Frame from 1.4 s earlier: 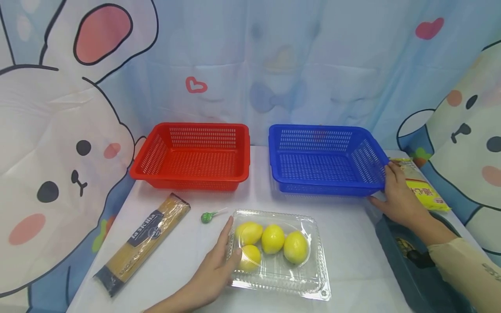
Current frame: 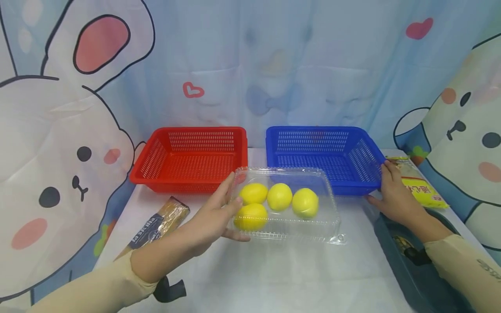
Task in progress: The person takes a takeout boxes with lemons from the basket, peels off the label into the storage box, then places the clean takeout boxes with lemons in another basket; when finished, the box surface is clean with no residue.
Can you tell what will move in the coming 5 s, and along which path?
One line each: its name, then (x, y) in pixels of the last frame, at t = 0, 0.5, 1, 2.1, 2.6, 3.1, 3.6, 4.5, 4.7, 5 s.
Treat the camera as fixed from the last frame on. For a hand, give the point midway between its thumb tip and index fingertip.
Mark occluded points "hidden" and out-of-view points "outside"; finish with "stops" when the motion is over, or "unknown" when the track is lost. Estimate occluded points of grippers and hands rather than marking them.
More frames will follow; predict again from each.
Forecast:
clear plastic box of lemons: (284, 204) (307, 183) (316, 155) (325, 149) (320, 155) (323, 158) stops
left hand: (257, 184) (274, 163) (284, 133) (301, 132) (300, 142) (302, 146) (304, 152) (303, 154) stops

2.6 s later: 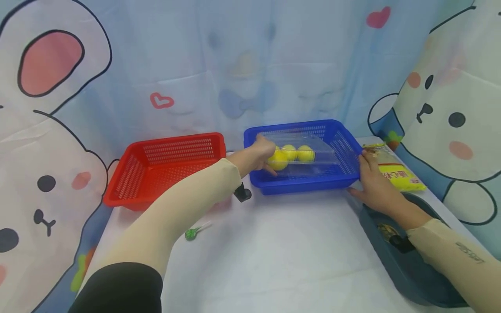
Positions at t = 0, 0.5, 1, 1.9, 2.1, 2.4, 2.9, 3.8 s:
left hand: (278, 142) (282, 145) (283, 151) (283, 153) (282, 153) (285, 155) (284, 152) (238, 190)

